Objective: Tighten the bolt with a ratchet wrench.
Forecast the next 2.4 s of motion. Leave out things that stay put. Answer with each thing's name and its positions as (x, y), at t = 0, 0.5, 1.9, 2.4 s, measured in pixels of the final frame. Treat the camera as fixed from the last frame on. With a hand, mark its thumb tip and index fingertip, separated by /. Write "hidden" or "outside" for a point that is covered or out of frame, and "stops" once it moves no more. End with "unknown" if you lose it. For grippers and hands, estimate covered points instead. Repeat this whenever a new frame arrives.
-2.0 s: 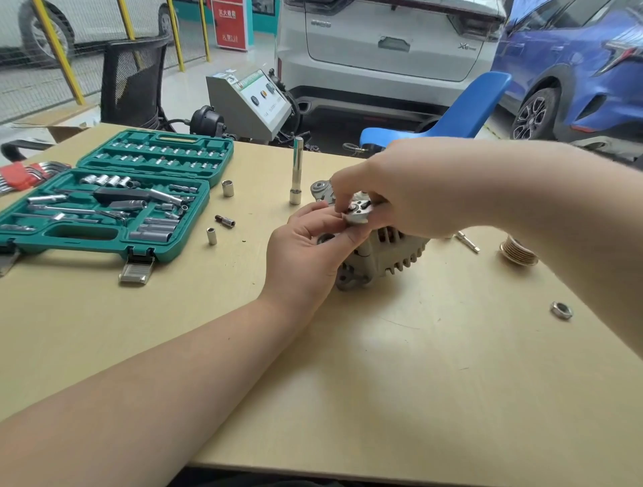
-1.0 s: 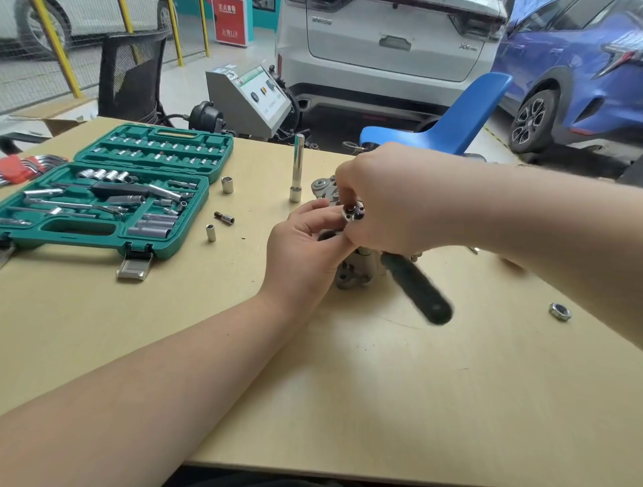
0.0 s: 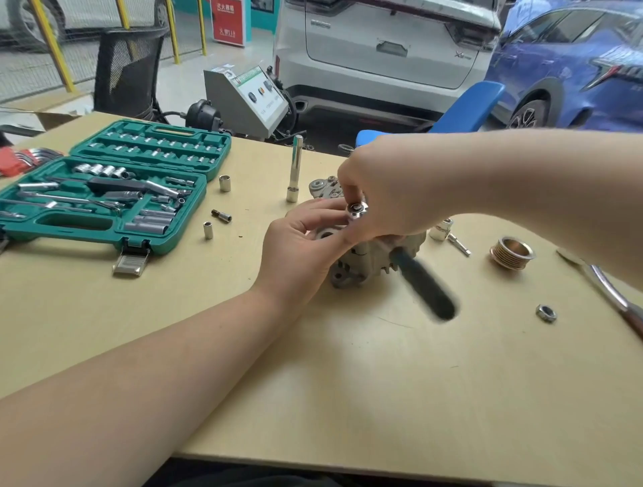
ratchet wrench with green-grey handle: (398, 256) (412, 240) (402, 232) (399, 242)
right hand: (348, 232)/(360, 215) (346, 229)/(363, 218) (342, 214)/(365, 204) (340, 218)/(370, 205)

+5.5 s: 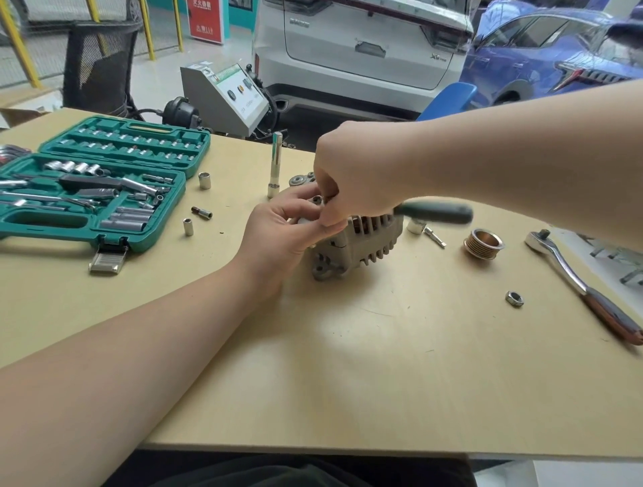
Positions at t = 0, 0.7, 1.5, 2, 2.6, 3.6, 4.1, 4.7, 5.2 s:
ratchet wrench with green-grey handle: (400, 209) (391, 182) (397, 196) (396, 195) (398, 203) (364, 224) (395, 195) (393, 195) (369, 216)
left hand: (341, 222)/(336, 217) (335, 222)/(332, 214) (321, 214)/(314, 185) (325, 219)/(329, 194) (348, 222)/(333, 198) (346, 223)/(325, 205) (344, 220)/(334, 202) (338, 220)/(328, 194) (346, 226)/(337, 195)
right hand: (321, 214)/(341, 203) (474, 131)/(453, 140) (399, 183)/(392, 190) (395, 187)/(390, 193) (388, 192)/(387, 201) (349, 217)/(358, 218) (391, 186)/(377, 193) (377, 191)/(378, 190) (350, 210)/(356, 211)

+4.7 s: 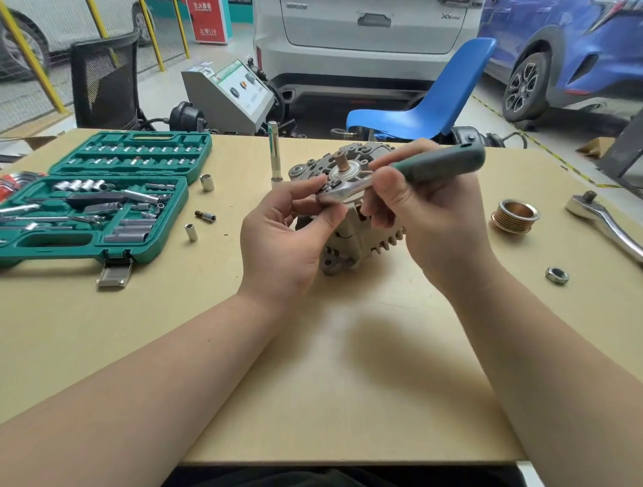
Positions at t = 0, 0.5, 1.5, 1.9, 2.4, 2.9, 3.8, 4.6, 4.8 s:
ratchet wrench with green-grey handle: (396, 173) (371, 201) (393, 177) (398, 181) (385, 196) (395, 164) (401, 176) (390, 179) (386, 159)
right hand: (376, 171)/(377, 170) (346, 196)/(355, 197) (374, 165)/(371, 174) (382, 169)/(379, 181) (365, 184)/(365, 186) (393, 145)/(374, 165) (390, 163)/(376, 180) (381, 163)/(355, 181) (380, 141)/(353, 168)

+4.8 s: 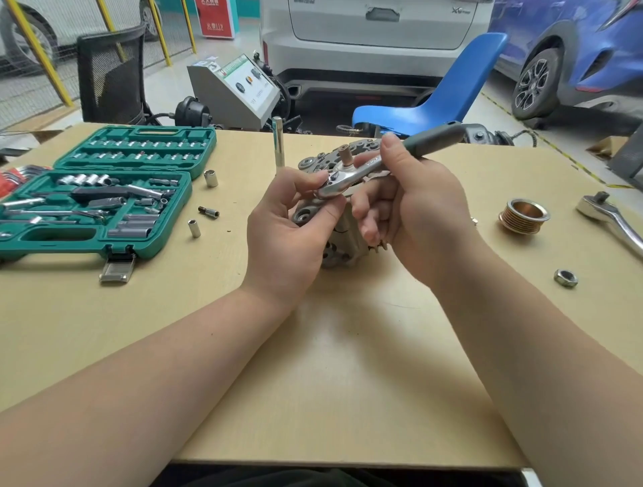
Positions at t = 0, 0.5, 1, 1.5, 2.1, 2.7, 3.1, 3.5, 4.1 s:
ratchet wrench with green-grey handle: (392, 157) (395, 164) (393, 176) (388, 187) (391, 161) (394, 167) (394, 172) (393, 175) (383, 179)
left hand: (341, 197)/(326, 186) (342, 195)/(327, 183) (342, 196)/(327, 180) (344, 193)/(328, 177) (336, 201)/(321, 181) (342, 208)/(321, 175) (343, 208)/(321, 173) (344, 210)/(323, 176) (336, 208)/(320, 179)
right hand: (386, 137)/(358, 166) (364, 169)/(366, 171) (359, 178)/(364, 170) (358, 183)/(365, 158) (380, 153)/(378, 162) (368, 168)/(373, 169) (368, 173)/(371, 155) (367, 177)/(369, 154) (359, 184)/(361, 163)

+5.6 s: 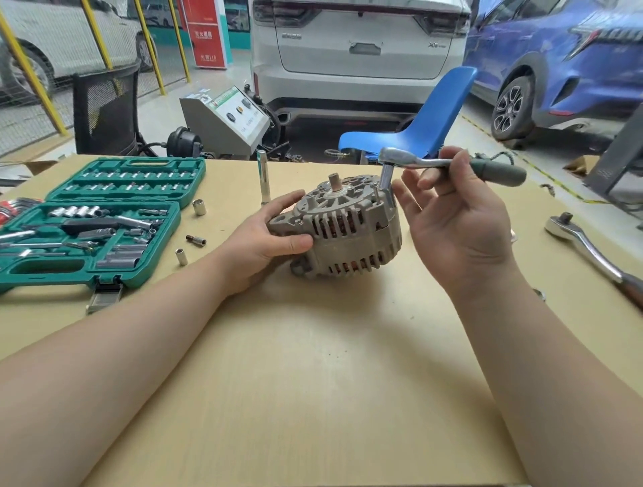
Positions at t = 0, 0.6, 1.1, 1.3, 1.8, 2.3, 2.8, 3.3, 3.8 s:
ratchet wrench with green-grey handle: (450, 165) (421, 110) (414, 131) (410, 131) (418, 130) (429, 134) (397, 150) (428, 139) (429, 141)
left hand: (309, 247)/(306, 198) (381, 178)/(377, 142) (368, 178)/(369, 144) (367, 177)/(368, 145) (377, 180)/(373, 148) (375, 180)/(374, 148) (376, 180)/(376, 149) (385, 180)/(380, 151) (386, 182)/(375, 155)
right hand: (451, 157)/(438, 158) (410, 109)/(408, 108) (408, 129)/(407, 127) (405, 128)/(404, 127) (412, 130)/(409, 132) (473, 73)/(466, 75) (381, 120)/(387, 123) (414, 126)/(390, 114) (438, 104)/(404, 112)

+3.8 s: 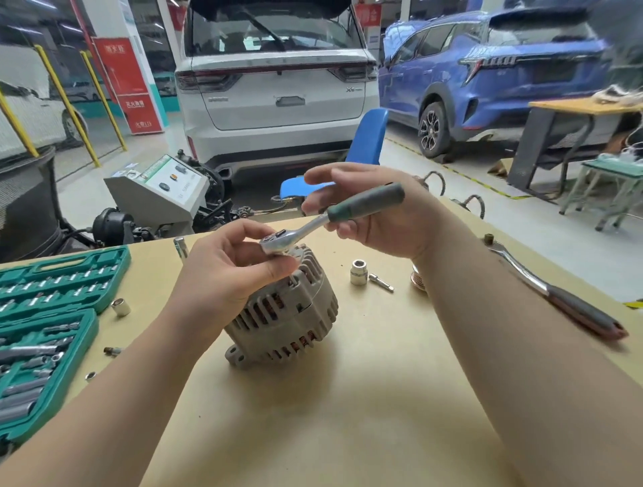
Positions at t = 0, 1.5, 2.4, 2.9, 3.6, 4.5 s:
ratchet wrench with green-grey handle: (330, 216) (329, 207) (342, 228) (333, 212) (332, 226) (324, 215)
left hand: (296, 265)/(282, 238) (289, 261)/(293, 255) (293, 260)/(291, 255) (286, 263)/(292, 254) (287, 261)/(286, 255) (289, 260)/(291, 254)
right hand: (330, 182)/(302, 190) (295, 225)/(286, 231) (295, 229)/(288, 225) (296, 228)/(289, 225) (282, 232)/(278, 233) (294, 223)/(282, 229)

